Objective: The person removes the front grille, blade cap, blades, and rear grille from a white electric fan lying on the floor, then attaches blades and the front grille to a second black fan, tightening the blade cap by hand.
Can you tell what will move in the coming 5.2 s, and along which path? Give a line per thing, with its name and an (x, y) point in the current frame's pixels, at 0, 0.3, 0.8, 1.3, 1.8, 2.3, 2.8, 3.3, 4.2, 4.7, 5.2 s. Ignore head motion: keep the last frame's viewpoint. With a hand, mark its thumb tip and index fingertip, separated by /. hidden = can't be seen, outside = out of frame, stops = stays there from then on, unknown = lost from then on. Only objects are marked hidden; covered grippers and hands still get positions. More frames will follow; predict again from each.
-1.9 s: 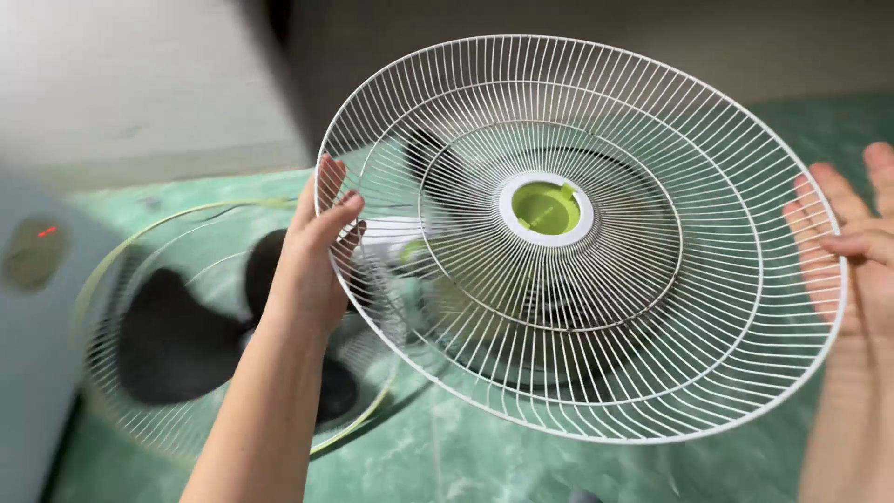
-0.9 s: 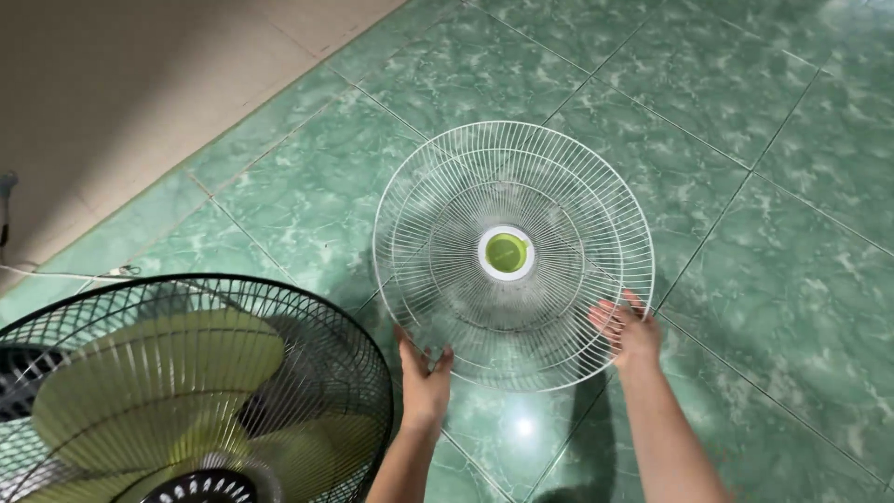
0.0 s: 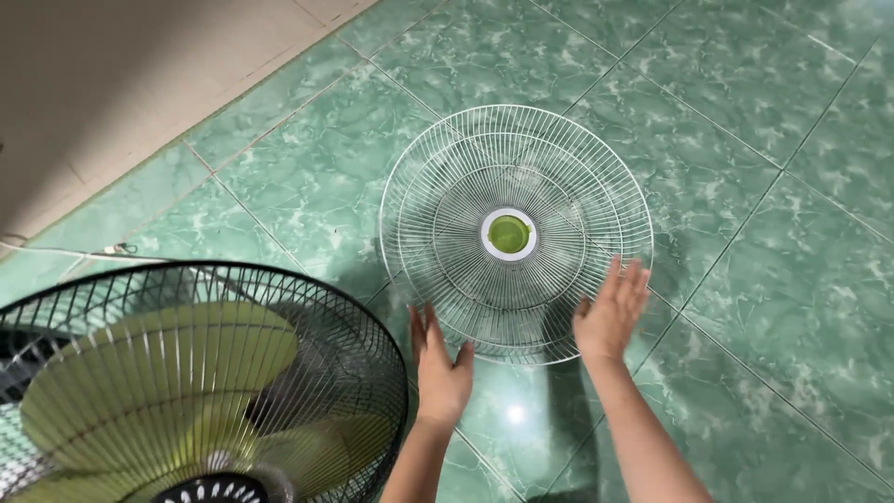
left hand: (469, 344)/(426, 303) (467, 355)/(430, 295) outside outside outside outside outside outside outside outside outside
right hand: (585, 298)/(620, 259) (520, 292)/(532, 243) (179, 435)/(94, 404) outside outside outside outside outside outside outside outside

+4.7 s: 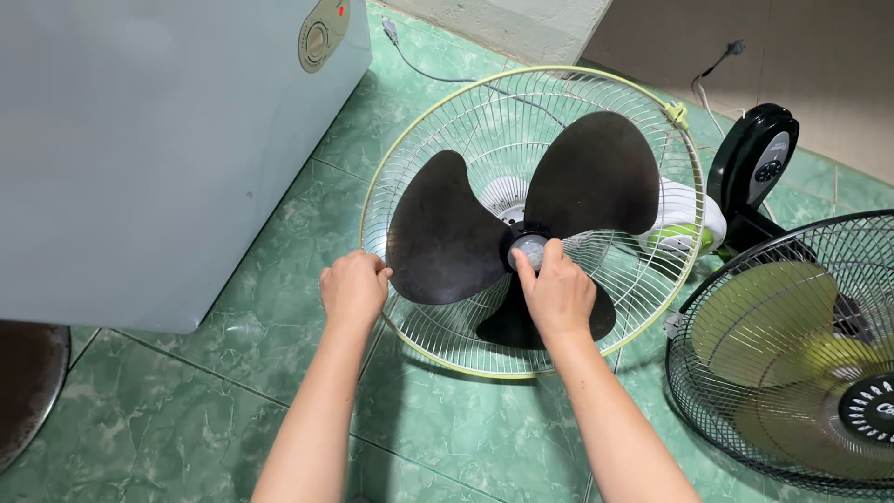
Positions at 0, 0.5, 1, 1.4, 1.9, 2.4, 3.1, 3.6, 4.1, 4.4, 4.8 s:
right hand: (518, 255)/(548, 262) (525, 276)/(536, 244) (533, 268)/(556, 261) (519, 264)/(542, 251) (524, 272)/(533, 242) (548, 263)/(550, 250) (521, 266)/(552, 267) (522, 270)/(527, 246) (533, 263)/(555, 255) (530, 273)/(528, 242) (517, 263)/(555, 257)

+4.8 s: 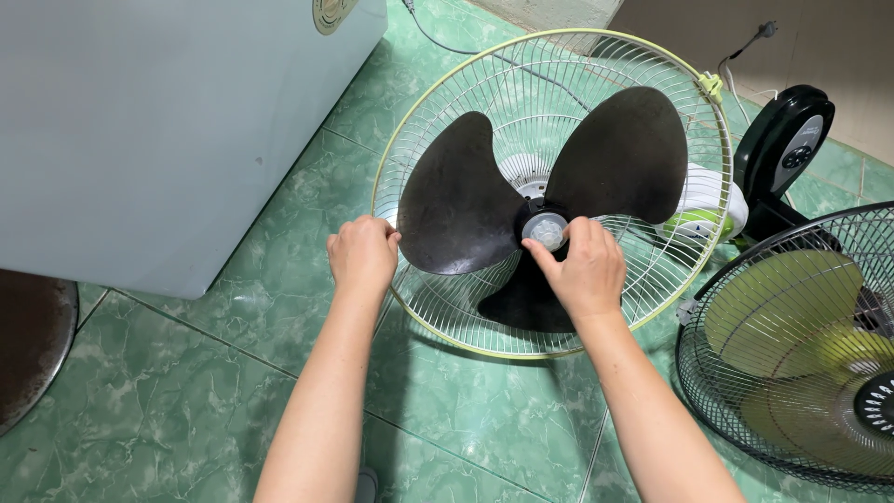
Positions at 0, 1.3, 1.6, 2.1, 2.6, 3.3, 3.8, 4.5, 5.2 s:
right hand: (529, 243)/(569, 238) (540, 258)/(563, 234) (557, 259)/(564, 226) (533, 254)/(565, 257) (543, 256)/(543, 222) (547, 258)/(540, 223) (536, 254)/(572, 243) (532, 245)/(564, 235) (532, 246)/(557, 231)

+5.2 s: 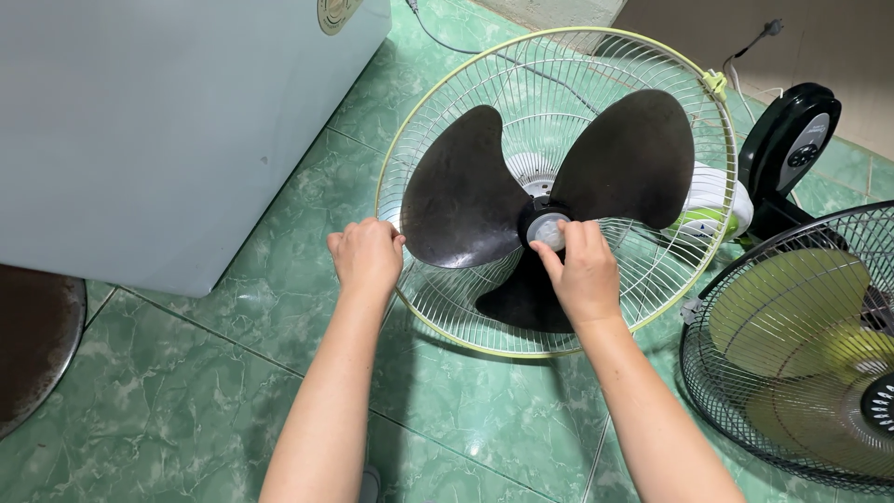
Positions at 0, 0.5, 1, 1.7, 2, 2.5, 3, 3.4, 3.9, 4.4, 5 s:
translucent grey blade cap: (548, 232) (547, 233) (548, 232) (547, 232) (548, 233) (550, 232) (549, 232) (549, 233) (548, 236) (530, 328) (530, 328)
right hand: (536, 245)/(561, 230) (548, 258)/(543, 224) (536, 248)/(574, 260) (535, 240)/(569, 237) (536, 244)/(576, 222) (538, 244)/(571, 240) (550, 262)/(536, 231) (537, 243)/(572, 255) (534, 244)/(565, 237) (542, 261)/(544, 230) (472, 380)/(467, 345)

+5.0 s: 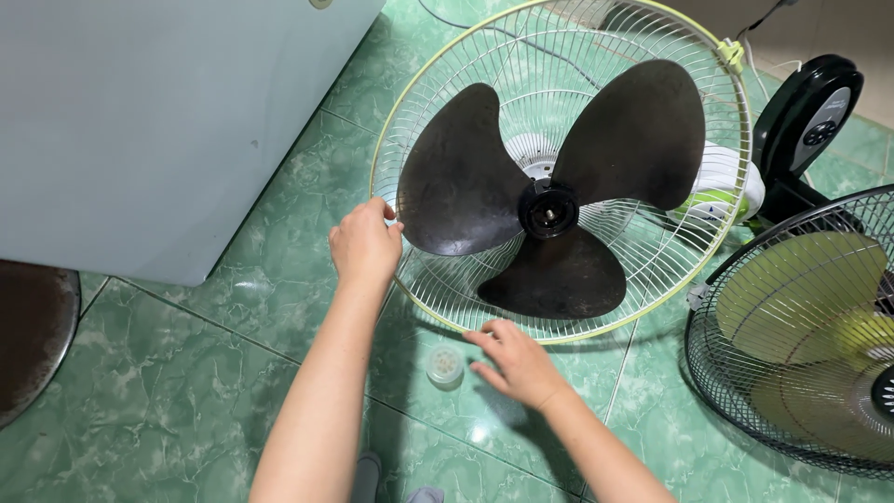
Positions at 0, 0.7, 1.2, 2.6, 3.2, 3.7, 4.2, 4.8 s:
translucent grey blade cap: (444, 367) (436, 361) (562, 302) outside outside outside outside hidden
left hand: (396, 227)/(387, 217) (401, 222)/(382, 200) (545, 218)/(540, 181) outside outside outside outside (531, 210)/(520, 197)
right hand: (473, 367)/(467, 332) (436, 378)/(430, 333) (554, 329)/(555, 274) (875, 484)/outside outside outside outside (667, 237)/(662, 234)

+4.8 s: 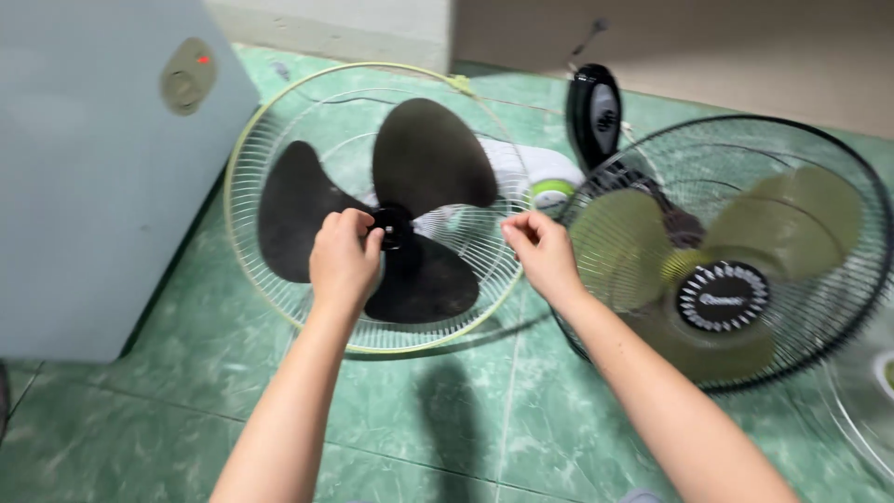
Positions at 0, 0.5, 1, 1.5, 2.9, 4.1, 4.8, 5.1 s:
black three-blade fan propeller: (390, 228) (402, 233) (409, 238) (411, 241) stops
left hand: (380, 231)/(369, 223) (394, 254)/(379, 207) (410, 246)/(383, 230) (405, 248)/(387, 232) (412, 248)/(386, 228) (404, 244)/(388, 229) (401, 249)/(387, 236) (401, 249)/(386, 236)
right hand: (505, 228)/(503, 227) (439, 255)/(443, 238) (442, 243)/(444, 242) (443, 247)/(445, 243) (436, 247)/(450, 240) stops

